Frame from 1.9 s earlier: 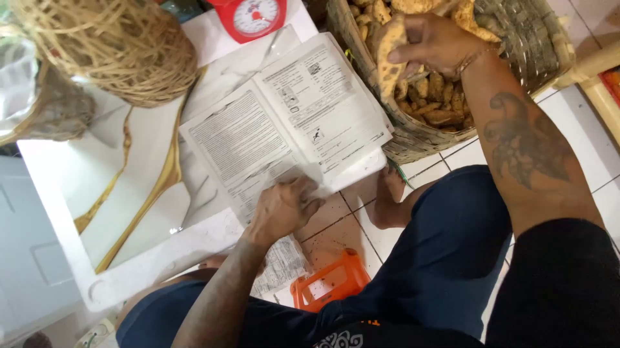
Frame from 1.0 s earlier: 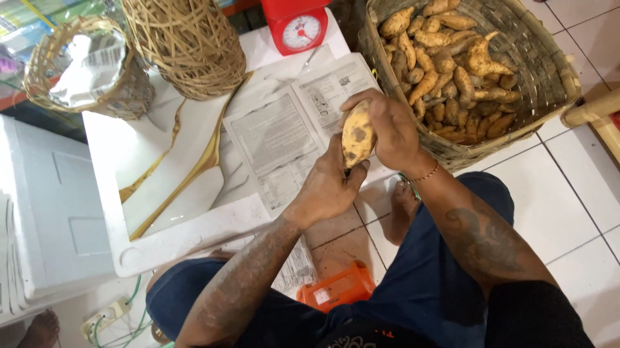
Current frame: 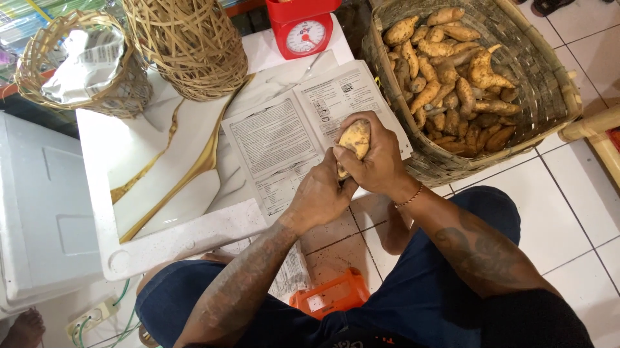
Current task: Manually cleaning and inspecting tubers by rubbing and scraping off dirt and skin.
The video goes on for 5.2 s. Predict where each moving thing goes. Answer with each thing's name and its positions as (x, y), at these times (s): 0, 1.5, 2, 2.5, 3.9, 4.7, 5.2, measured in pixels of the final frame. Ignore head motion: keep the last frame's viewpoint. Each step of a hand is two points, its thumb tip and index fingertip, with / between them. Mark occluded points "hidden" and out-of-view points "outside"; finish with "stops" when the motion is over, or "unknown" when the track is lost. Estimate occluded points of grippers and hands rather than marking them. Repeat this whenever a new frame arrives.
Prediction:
spotted yellow sweet potato: (354, 144) (351, 158) (354, 167) (359, 164) (354, 153) (364, 148) (359, 150)
left hand: (356, 180)/(346, 169) (358, 152)/(358, 138) (356, 164)/(362, 151) (364, 177)/(362, 134) (364, 176)/(353, 163) (355, 175)/(369, 161) (352, 168)/(363, 147)
right hand: (337, 148)/(344, 127) (369, 135)/(347, 137) (378, 136)/(351, 140) (381, 127)/(355, 132) (366, 122)/(354, 120) (391, 111)/(372, 113) (392, 124)/(371, 122)

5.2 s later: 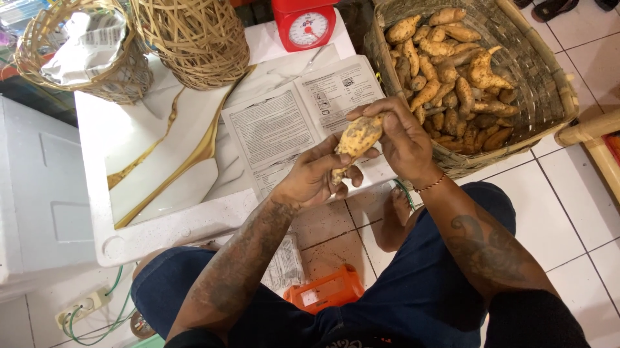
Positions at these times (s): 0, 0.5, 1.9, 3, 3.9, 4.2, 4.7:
spotted yellow sweet potato: (357, 140) (355, 143) (354, 153) (357, 146) (353, 152) (359, 142) (362, 140)
left hand: (350, 156)/(362, 137) (352, 148)/(360, 140) (330, 135)/(368, 149) (328, 140)/(357, 138) (344, 142)/(362, 149) (357, 170)/(365, 139) (357, 165)/(364, 128)
right hand: (391, 114)/(370, 112) (382, 122)/(364, 118) (376, 121)/(362, 129) (345, 155)/(364, 122) (373, 117)/(362, 125) (386, 108)/(366, 109) (391, 103)/(367, 107)

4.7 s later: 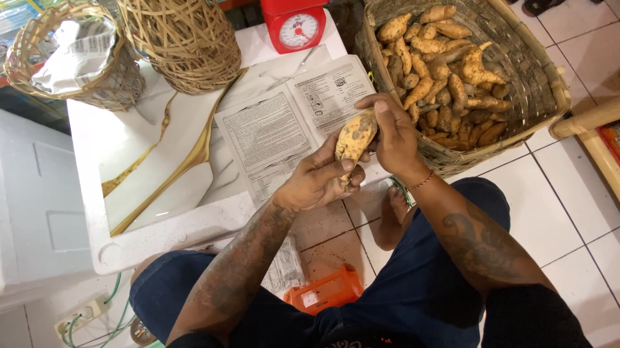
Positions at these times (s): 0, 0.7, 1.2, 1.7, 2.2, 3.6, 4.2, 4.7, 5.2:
left hand: (350, 164)/(356, 127) (351, 156)/(365, 136) (363, 177)/(359, 130) (366, 174)/(358, 125) (369, 174)/(360, 117) (367, 169)/(348, 115) (360, 166)/(348, 122) (352, 161)/(333, 114) (354, 160)/(335, 113)
right hand: (382, 102)/(359, 107) (379, 114)/(359, 120) (354, 129)/(352, 129) (363, 119)/(354, 126) (370, 111)/(350, 119) (376, 108)/(349, 118) (360, 120)/(353, 126) (361, 116)/(352, 125) (378, 107)/(353, 117)

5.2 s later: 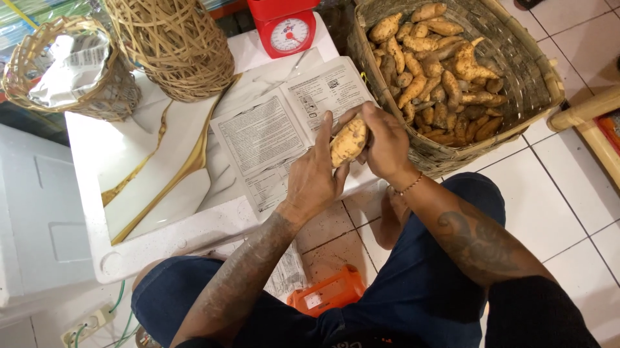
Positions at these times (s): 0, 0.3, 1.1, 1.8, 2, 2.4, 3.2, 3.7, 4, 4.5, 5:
spotted yellow sweet potato: (349, 141) (344, 146) (341, 146) (340, 157) (345, 158) (344, 156) (342, 155) (329, 153) (340, 154) (319, 153) (320, 154)
left hand: (347, 160)/(327, 115) (353, 161)/(334, 124) (321, 135)/(347, 152) (317, 141)/(339, 175) (328, 135)/(355, 177) (327, 136)/(360, 170) (327, 140)/(343, 123) (310, 133)/(325, 136) (334, 147)/(342, 141) (279, 113)/(303, 134) (290, 118)/(320, 132)
right hand: (369, 107)/(345, 118) (362, 107)/(347, 125) (361, 111)/(340, 116) (327, 142)/(331, 134) (349, 128)/(331, 137) (377, 102)/(339, 109) (343, 174)/(326, 161) (327, 169)/(327, 135) (335, 178)/(324, 165) (323, 167)/(322, 138) (321, 157)/(320, 136)

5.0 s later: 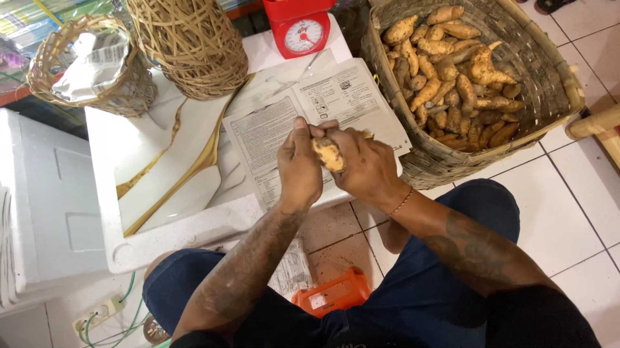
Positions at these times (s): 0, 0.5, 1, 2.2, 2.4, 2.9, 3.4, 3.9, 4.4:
spotted yellow sweet potato: (329, 155) (351, 154) (338, 140) (352, 148) (350, 128) (354, 162) (364, 167) (346, 145) (347, 152)
left hand: (301, 118)/(330, 133) (353, 153)/(357, 137) (289, 114)/(317, 117) (338, 137)/(344, 112) (342, 149)/(351, 123) (367, 188)/(367, 174) (375, 191)/(378, 182) (356, 161)/(356, 158) (326, 135)/(359, 168)
right hand: (331, 157)/(330, 136) (348, 181)/(343, 170) (339, 152)/(340, 124) (350, 168)/(344, 130) (358, 131)/(359, 105) (364, 125)/(359, 122) (381, 117)/(365, 117) (342, 134)/(351, 93) (344, 127)/(342, 122)

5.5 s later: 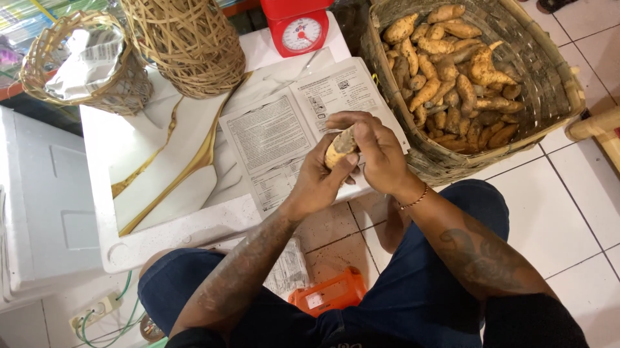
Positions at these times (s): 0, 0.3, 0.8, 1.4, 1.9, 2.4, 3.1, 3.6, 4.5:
spotted yellow sweet potato: (341, 147) (327, 145) (328, 143) (327, 149) (329, 143) (333, 171) (325, 151) (322, 152) (324, 156)
left hand: (353, 159)/(354, 139) (314, 125)/(334, 123) (314, 124)/(326, 102) (303, 117)/(328, 111) (318, 130)/(328, 108) (309, 142)/(330, 154) (300, 123)/(324, 130) (302, 130)/(325, 132) (311, 134)/(332, 138)
right hand: (357, 123)/(329, 116) (334, 148)/(334, 118) (323, 161)/(326, 146) (318, 166)/(320, 146) (326, 161)/(332, 135) (344, 177)/(323, 182) (327, 164)/(330, 129) (325, 160)/(327, 132) (318, 178)/(314, 156)

